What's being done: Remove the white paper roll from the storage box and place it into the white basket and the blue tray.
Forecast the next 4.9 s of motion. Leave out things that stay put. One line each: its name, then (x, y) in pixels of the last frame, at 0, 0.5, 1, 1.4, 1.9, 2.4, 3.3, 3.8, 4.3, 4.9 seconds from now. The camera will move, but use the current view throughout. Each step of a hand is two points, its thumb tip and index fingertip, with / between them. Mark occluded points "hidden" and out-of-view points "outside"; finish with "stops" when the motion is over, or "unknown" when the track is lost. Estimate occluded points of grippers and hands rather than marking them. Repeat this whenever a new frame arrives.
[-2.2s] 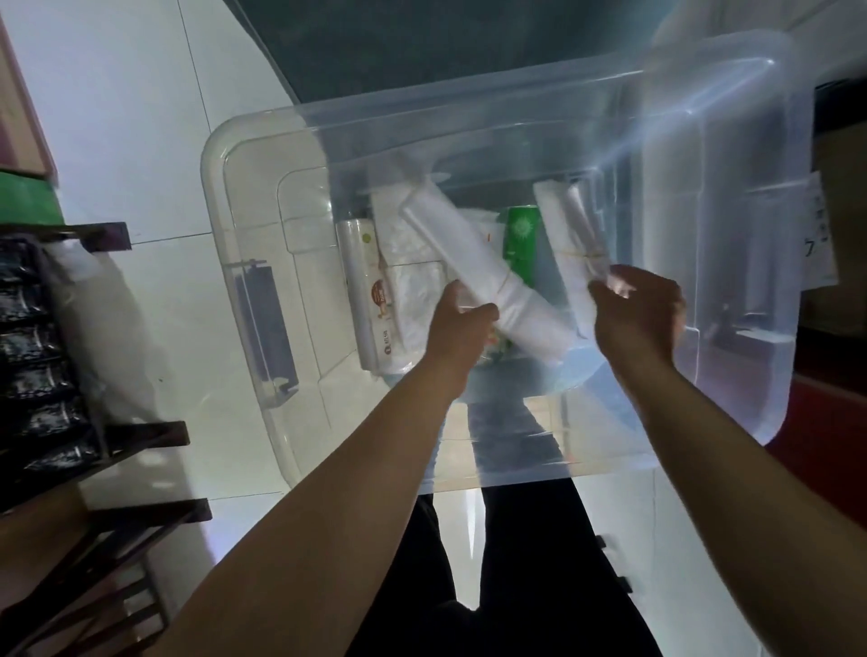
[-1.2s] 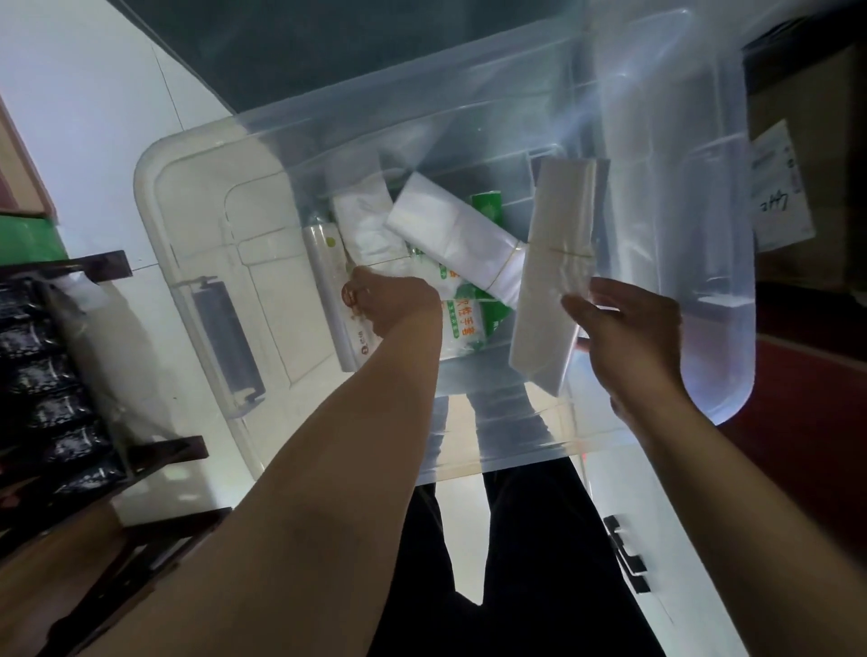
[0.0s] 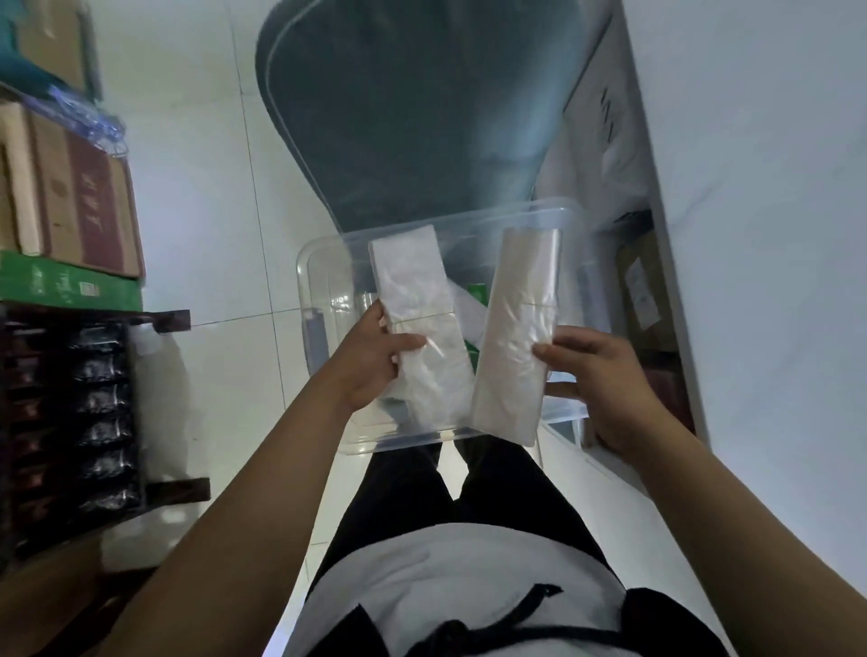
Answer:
translucent banded bag bundle: (518, 333) (490, 336) (502, 409) (653, 564) outside outside outside outside outside outside
translucent banded bag bundle: (423, 325) (426, 299) hidden hidden hidden hidden hidden hidden hidden hidden
left hand: (428, 343)/(418, 305) (436, 298)/(461, 301) (493, 411)/(513, 343) (652, 564)/(720, 477) outside outside outside outside outside outside
right hand: (533, 350)/(529, 343) (517, 380)/(513, 361) (524, 425)/(560, 401) (685, 624)/(691, 537) outside outside unknown

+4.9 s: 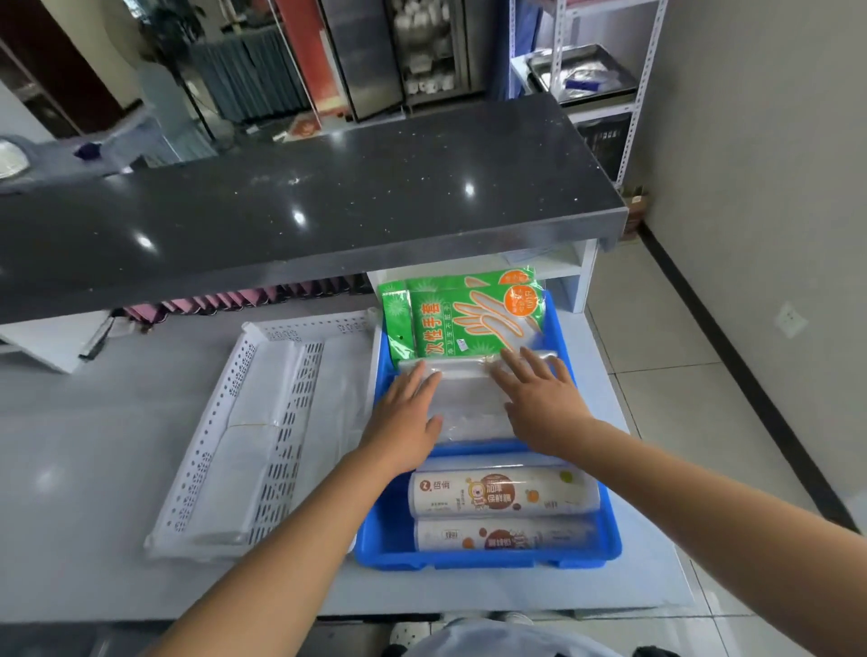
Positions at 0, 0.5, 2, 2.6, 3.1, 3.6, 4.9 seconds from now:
translucent banded bag bundle: (474, 397) (471, 399) hidden hidden hidden hidden (449, 400)
left hand: (438, 410)/(434, 365) (433, 407)/(426, 362) outside outside outside outside outside
right hand: (507, 399)/(491, 359) (491, 406)/(483, 364) outside outside outside outside outside

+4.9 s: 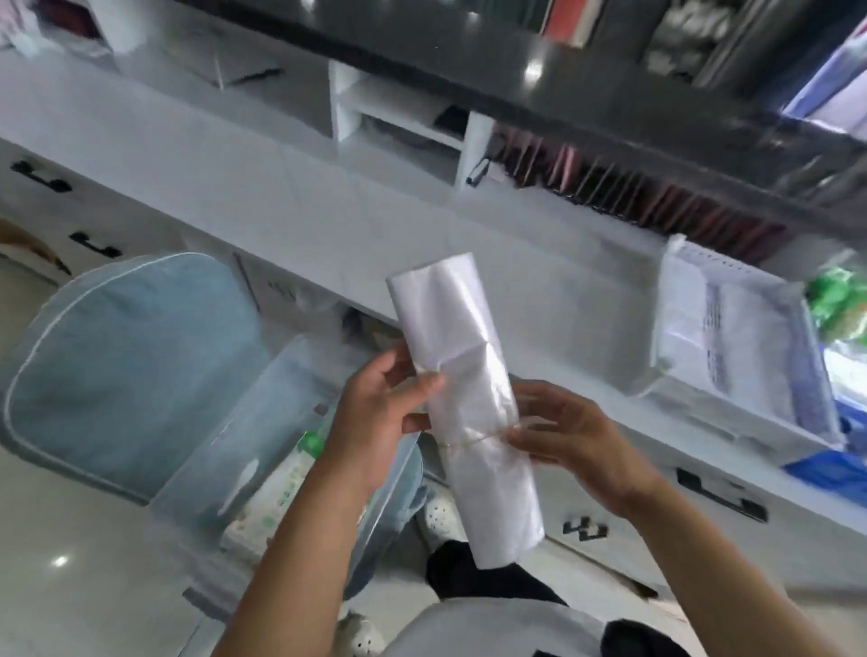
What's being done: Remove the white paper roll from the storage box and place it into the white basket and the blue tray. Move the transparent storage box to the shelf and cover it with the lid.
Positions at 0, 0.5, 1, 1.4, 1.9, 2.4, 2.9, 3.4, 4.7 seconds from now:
white banded bag roll: (467, 406) (681, 325) (761, 310) (700, 315) (692, 318) (691, 325) stops
transparent storage box: (278, 481) (278, 481) (278, 481) (278, 481) (278, 481) (278, 481) (278, 481) (278, 481) (265, 562)
left hand: (440, 376)/(438, 348) (654, 265)/(662, 243) (746, 283)/(757, 281) (685, 302)/(669, 275) (668, 335)/(675, 315) (669, 335)/(661, 308) (367, 459)/(339, 431) (247, 580)/(207, 589) outside
right hand: (509, 437)/(499, 394) (686, 350)/(702, 285) (763, 328)/(775, 281) (700, 331)/(703, 295) (682, 289)/(692, 264) (668, 293)/(668, 273) (465, 417)/(447, 380) (395, 545)/(383, 497) (336, 422)/(347, 437)

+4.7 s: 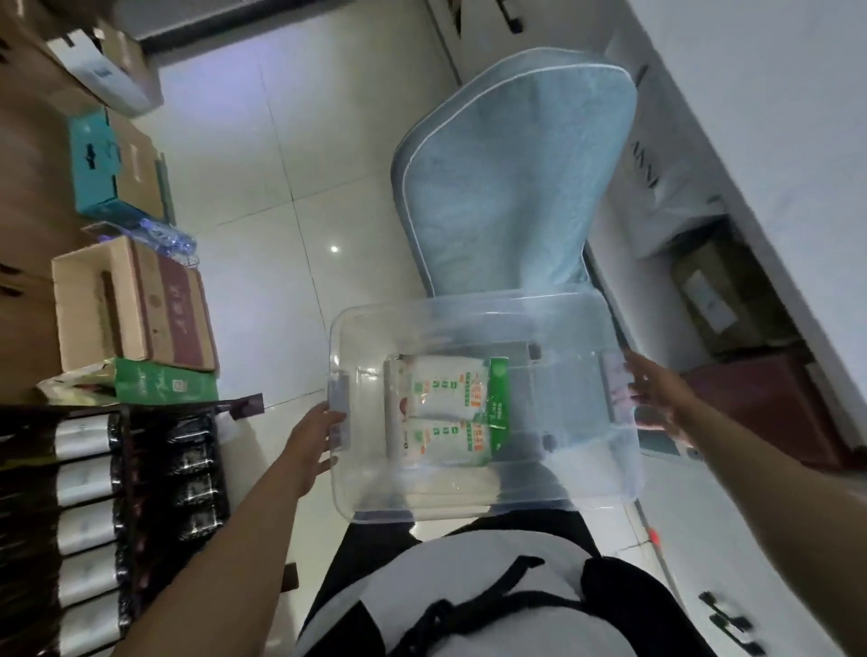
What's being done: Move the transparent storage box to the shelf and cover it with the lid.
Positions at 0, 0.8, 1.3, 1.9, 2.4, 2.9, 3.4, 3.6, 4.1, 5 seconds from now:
transparent storage box: (481, 406) outside outside outside outside outside outside outside outside outside
left hand: (344, 421)/(348, 410) (552, 582)/(521, 559) outside outside outside unknown
right hand: (619, 354)/(614, 372) outside outside outside unknown

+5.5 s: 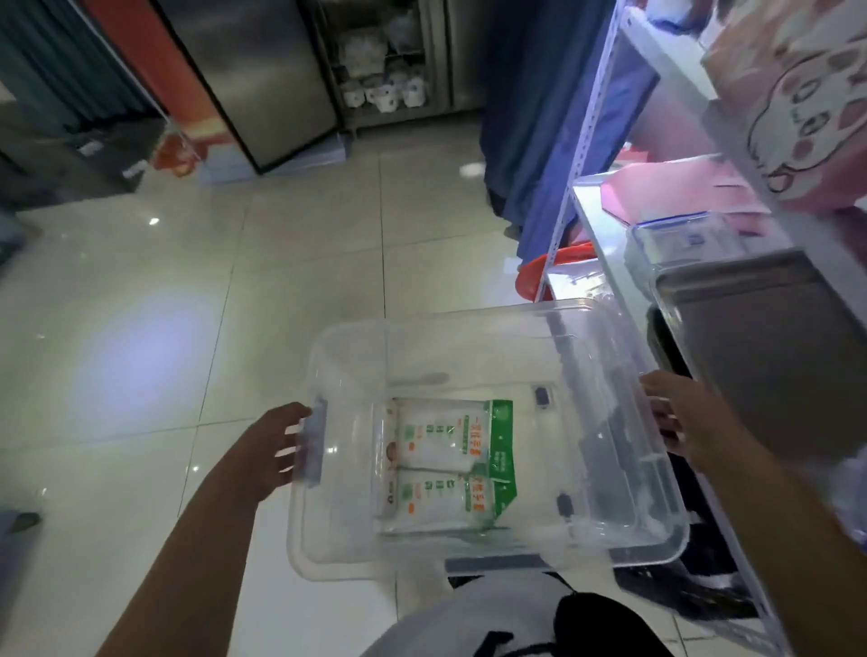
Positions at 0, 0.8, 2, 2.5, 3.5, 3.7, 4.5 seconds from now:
transparent storage box: (485, 444) (481, 304) (494, 377) stops
transparent box lid: hidden (604, 327) (604, 327) (592, 326) (509, 342) (494, 352) (503, 372)
left hand: (311, 418)/(313, 425) (447, 229)/(446, 235) (540, 315)/(561, 298) (538, 304)/(546, 307) (502, 272)/(514, 253) (508, 279)/(517, 261) (491, 310)/(510, 305)
right hand: (635, 385)/(631, 396) (546, 354)/(543, 357) (518, 426)/(544, 448) (516, 425)/(544, 446) (529, 422)/(546, 430) (520, 428)/(532, 428) (507, 440)/(524, 444)

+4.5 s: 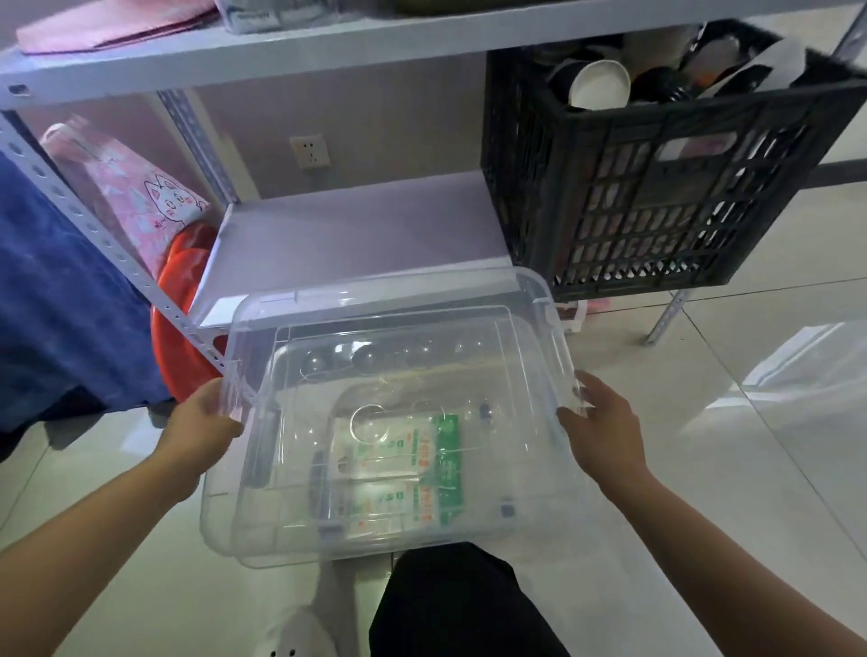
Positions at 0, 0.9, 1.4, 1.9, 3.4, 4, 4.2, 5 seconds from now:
transparent box lid: (404, 413) (400, 433) (415, 431) (411, 437) (395, 437) (395, 437) (395, 437) (393, 428)
left hand: (235, 432)/(241, 382) (260, 466)/(257, 418) (271, 460)/(242, 420) (253, 455)/(249, 442) (350, 481)/(327, 427) (352, 480)/(329, 426) (342, 485)/(331, 425) (243, 537)/(245, 494)
right hand: (564, 408)/(567, 374) (554, 429)/(557, 396) (363, 472)/(363, 426) (346, 476)/(351, 431) (522, 425)/(541, 416) (526, 406)/(539, 383) (527, 422)/(546, 390) (545, 486)/(541, 464)

